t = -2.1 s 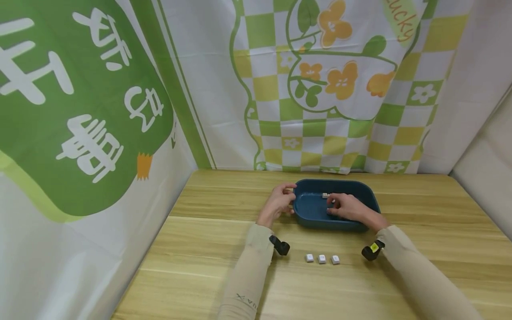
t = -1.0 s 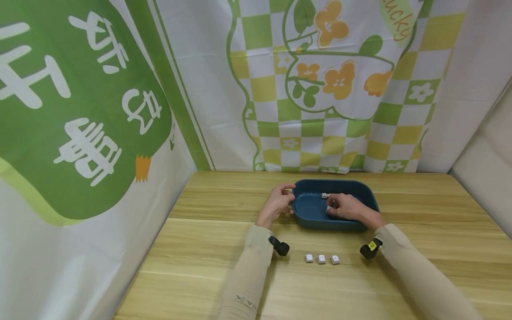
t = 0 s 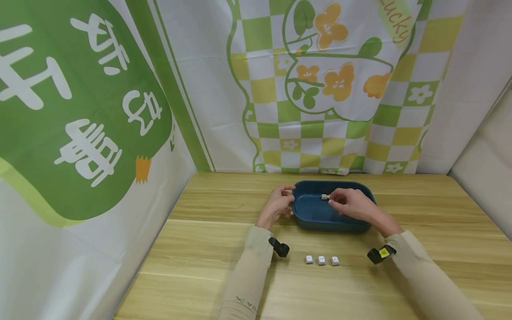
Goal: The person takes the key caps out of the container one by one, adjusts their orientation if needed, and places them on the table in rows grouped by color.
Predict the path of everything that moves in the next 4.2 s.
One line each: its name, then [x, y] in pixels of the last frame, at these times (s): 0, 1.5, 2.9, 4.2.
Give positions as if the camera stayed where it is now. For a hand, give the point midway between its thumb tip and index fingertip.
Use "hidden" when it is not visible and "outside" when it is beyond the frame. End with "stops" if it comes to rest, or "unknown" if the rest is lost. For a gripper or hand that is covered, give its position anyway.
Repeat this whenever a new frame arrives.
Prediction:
white keycap: [330, 202] [347, 224] [349, 261] [349, 262]
right hand: [321, 201] [337, 225] [341, 260] [331, 229]

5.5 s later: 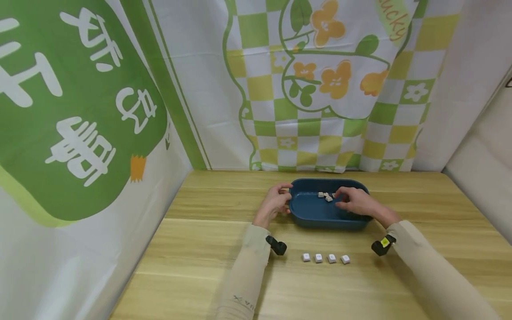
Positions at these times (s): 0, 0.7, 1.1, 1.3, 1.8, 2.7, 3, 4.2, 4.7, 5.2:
beige keycap: [334, 196] [335, 195] [335, 195] [335, 195] [335, 197] [332, 196] [331, 197] [329, 207] [327, 218] [324, 228]
right hand: [326, 200] [324, 197] [323, 195] [323, 195] [325, 197] [321, 195] [320, 196] [320, 207] [317, 219] [315, 229]

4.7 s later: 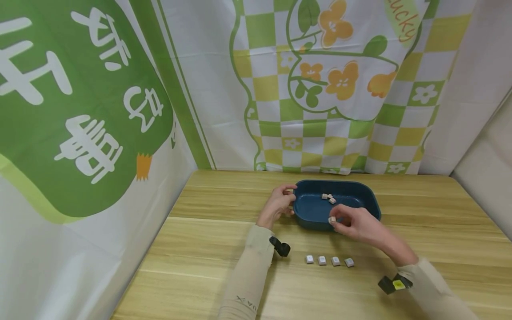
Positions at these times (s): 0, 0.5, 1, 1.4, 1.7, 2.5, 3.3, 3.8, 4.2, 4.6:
beige keycap: [331, 220] [328, 230] [322, 241] [318, 251] [315, 256] [312, 271] stops
right hand: [322, 221] [319, 231] [314, 243] [310, 252] [308, 258] [304, 270] [304, 274] [311, 245] [316, 226] [318, 216]

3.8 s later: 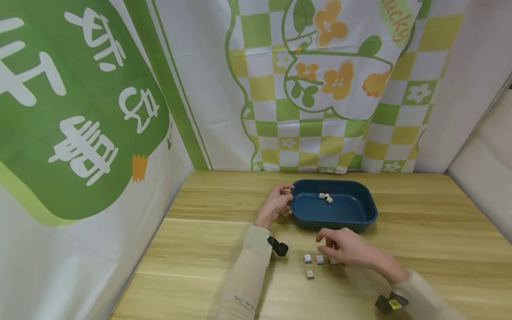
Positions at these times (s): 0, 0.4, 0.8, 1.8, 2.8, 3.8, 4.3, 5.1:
right hand: [308, 244] [313, 225] [316, 215] [315, 200] [311, 194] stops

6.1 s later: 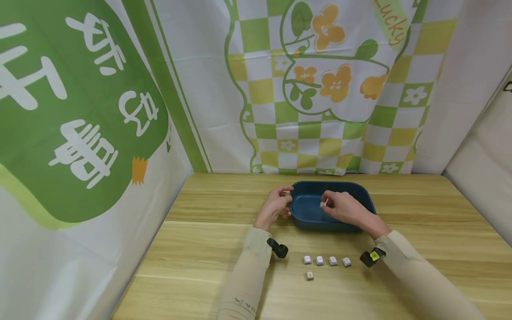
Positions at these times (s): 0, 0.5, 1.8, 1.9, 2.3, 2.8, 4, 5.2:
beige keycap: [323, 204] [326, 210] [327, 231] [327, 235] [326, 242] [324, 251] [322, 274] [324, 275]
right hand: [313, 205] [318, 211] [317, 233] [317, 236] [316, 242] [314, 252] [312, 273] [315, 260]

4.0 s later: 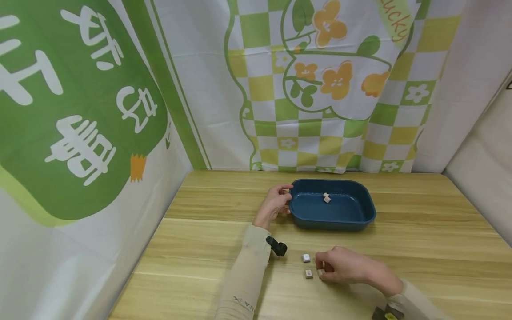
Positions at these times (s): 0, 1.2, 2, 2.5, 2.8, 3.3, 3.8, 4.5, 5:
right hand: [311, 271] [314, 258] [319, 231] [320, 213] [320, 208] [320, 205] [318, 202] stops

